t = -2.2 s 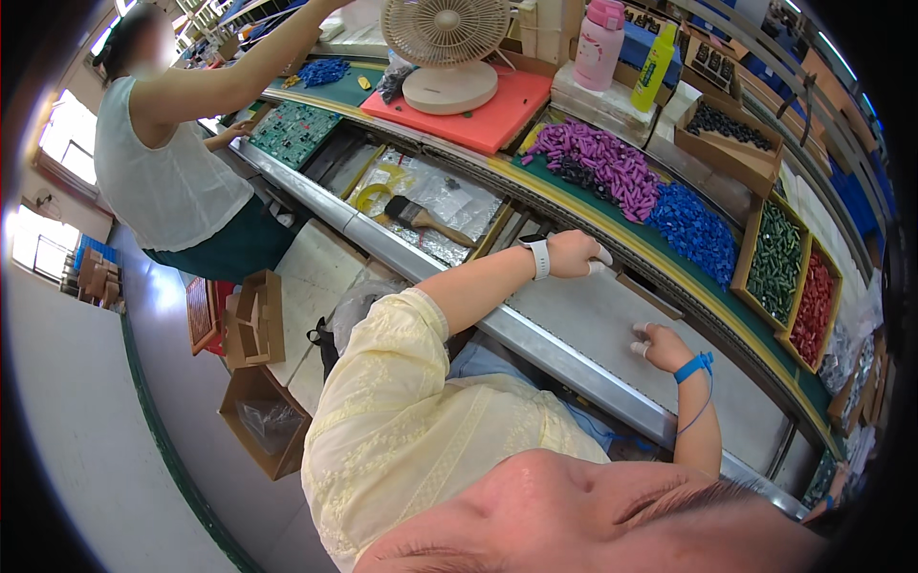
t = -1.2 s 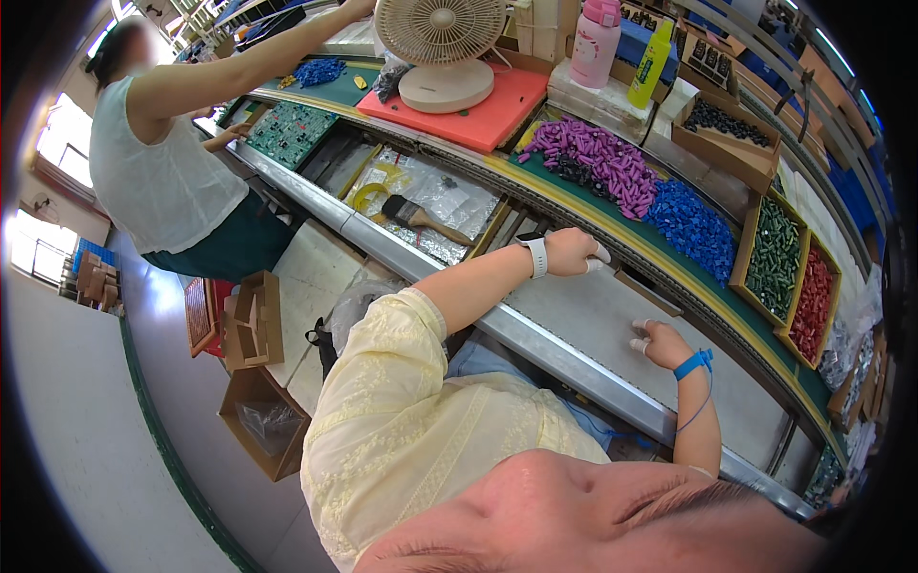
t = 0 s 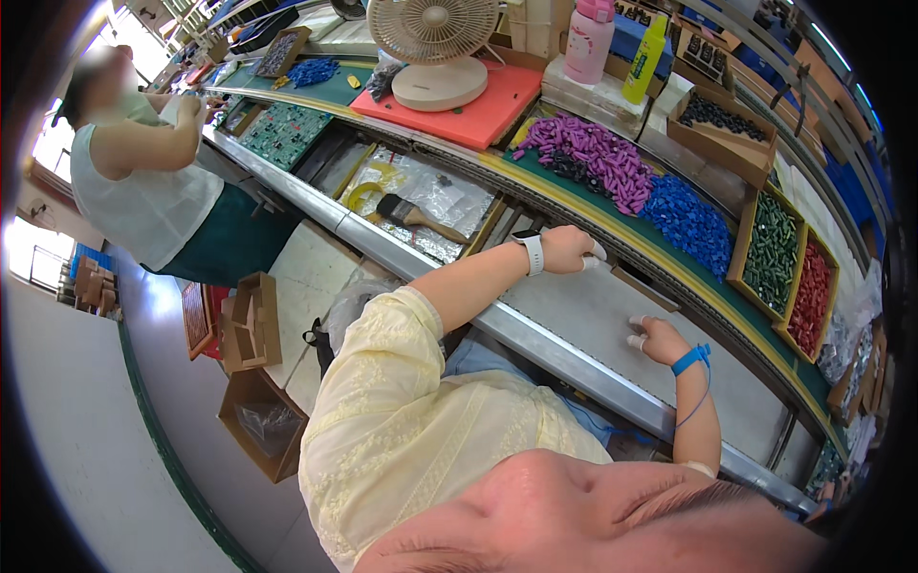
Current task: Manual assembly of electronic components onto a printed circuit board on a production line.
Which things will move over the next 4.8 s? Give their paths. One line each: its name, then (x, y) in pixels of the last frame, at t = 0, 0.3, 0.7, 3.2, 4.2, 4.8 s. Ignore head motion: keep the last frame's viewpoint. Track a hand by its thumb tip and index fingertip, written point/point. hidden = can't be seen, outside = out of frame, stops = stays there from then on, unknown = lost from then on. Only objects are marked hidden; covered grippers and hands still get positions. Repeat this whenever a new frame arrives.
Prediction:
green printed circuit board: (284, 133) (284, 133) (284, 133) (284, 133) (323, 140) (325, 130)
paintbrush with wooden handle: (416, 216) (416, 216) (416, 216) (416, 216) (415, 218) (428, 242)
left hand: (595, 265)/(600, 258) (595, 264)/(600, 257) (595, 266)/(600, 258) (586, 259)/(590, 249) (356, 195)/(345, 156) (341, 192)/(335, 160)

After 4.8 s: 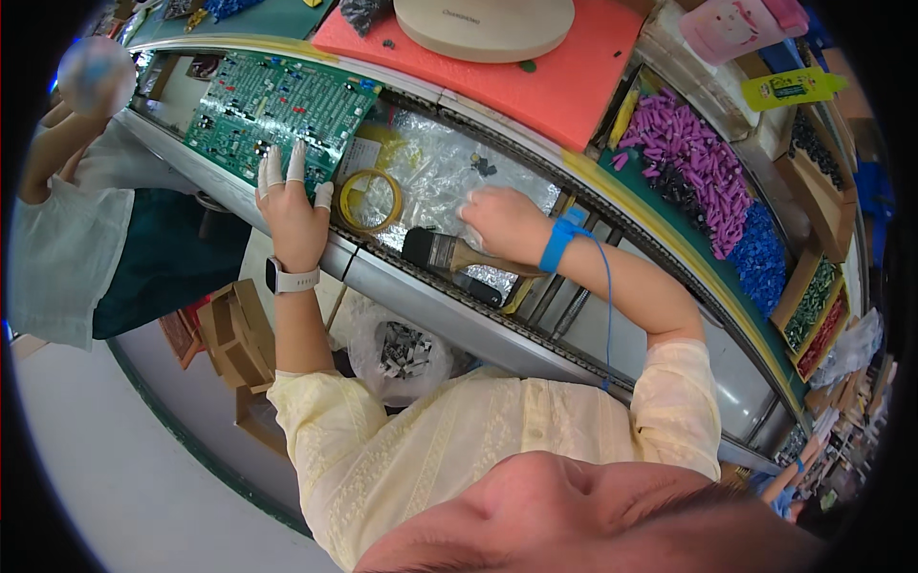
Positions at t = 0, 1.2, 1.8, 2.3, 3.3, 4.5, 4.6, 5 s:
green printed circuit board: (280, 117) (291, 107) (321, 117) (369, 139) (499, 210) (602, 272) stops
left hand: (322, 185)/(302, 141) (236, 132)/(236, 111) (264, 141)/(264, 116) (303, 165)/(305, 130) (427, 236)/(449, 207) (580, 299)/(594, 282) (620, 289)/(628, 273) (690, 194)/(691, 186)
right hand: (473, 236)/(470, 226) (530, 306)/(534, 289) (593, 342)/(595, 334) (602, 324)/(600, 312) (616, 272)/(613, 260) (727, 256)/(728, 248) stops

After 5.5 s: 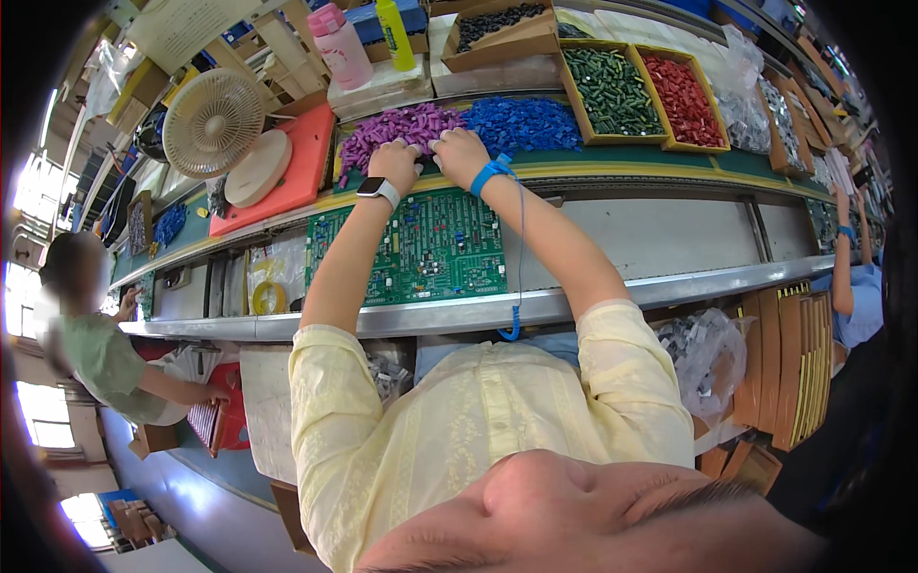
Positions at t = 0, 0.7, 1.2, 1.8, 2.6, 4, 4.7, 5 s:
left hand: (419, 168)/(415, 154) (428, 156)/(424, 150) (428, 148)/(426, 147) (424, 159)/(422, 149) (421, 162)/(423, 153) (364, 218)/(370, 207) (341, 262)/(349, 247) (341, 261)/(349, 246)
right hand: (438, 157)/(437, 151) (448, 242)/(443, 238) (450, 246)/(445, 243) (510, 153)/(503, 139) (519, 153)/(512, 144) stops

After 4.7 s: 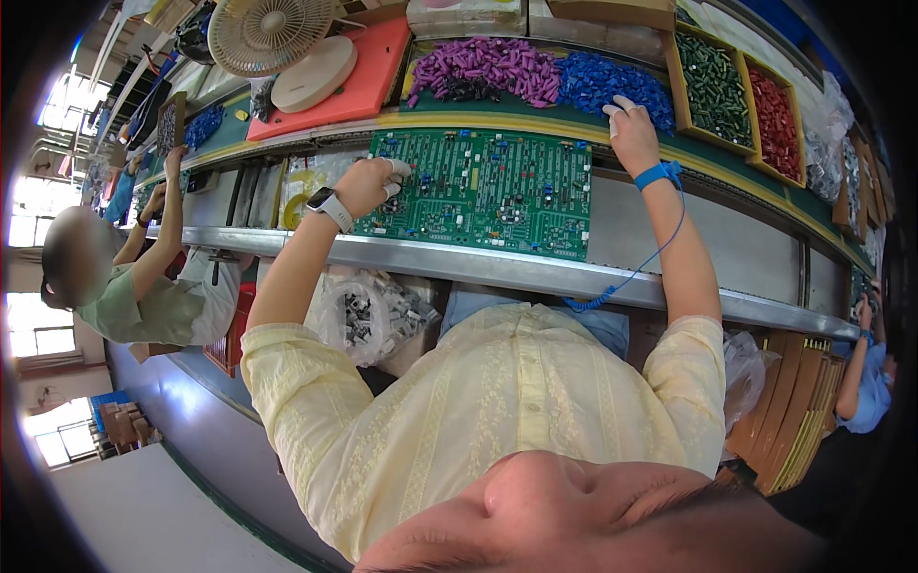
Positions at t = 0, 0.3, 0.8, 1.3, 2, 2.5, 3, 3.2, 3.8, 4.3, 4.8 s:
left hand: (394, 187)/(407, 172) (394, 186)/(407, 172) (401, 189)/(413, 175) (395, 186)/(404, 175) (396, 187)/(404, 174) (402, 189)/(411, 175) (573, 117)/(576, 110) (578, 114)/(579, 108) (545, 133)/(542, 122) (532, 162)/(536, 150) (541, 172)/(544, 164)

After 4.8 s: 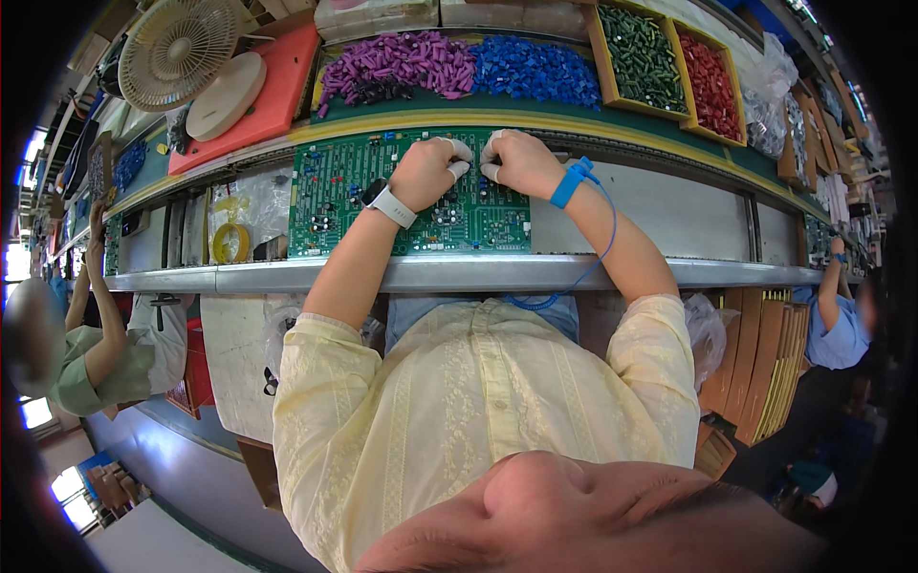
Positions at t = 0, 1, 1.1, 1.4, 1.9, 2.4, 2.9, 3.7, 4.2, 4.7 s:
left hand: (463, 165)/(467, 157) (469, 169)/(467, 160) (466, 164)/(464, 154) (433, 130)/(431, 121) (459, 258)/(432, 223) (473, 248)/(445, 213) (472, 250)/(442, 214) (463, 271)/(438, 242) stops
right hand: (488, 172)/(491, 164) (510, 112)/(510, 110) (512, 104)/(514, 101) (517, 95)/(521, 92) (522, 94)/(522, 87) (527, 93)/(527, 86) (527, 92)/(527, 85) (511, 108)/(512, 100) (477, 164)/(469, 157) (497, 160)/(490, 155)

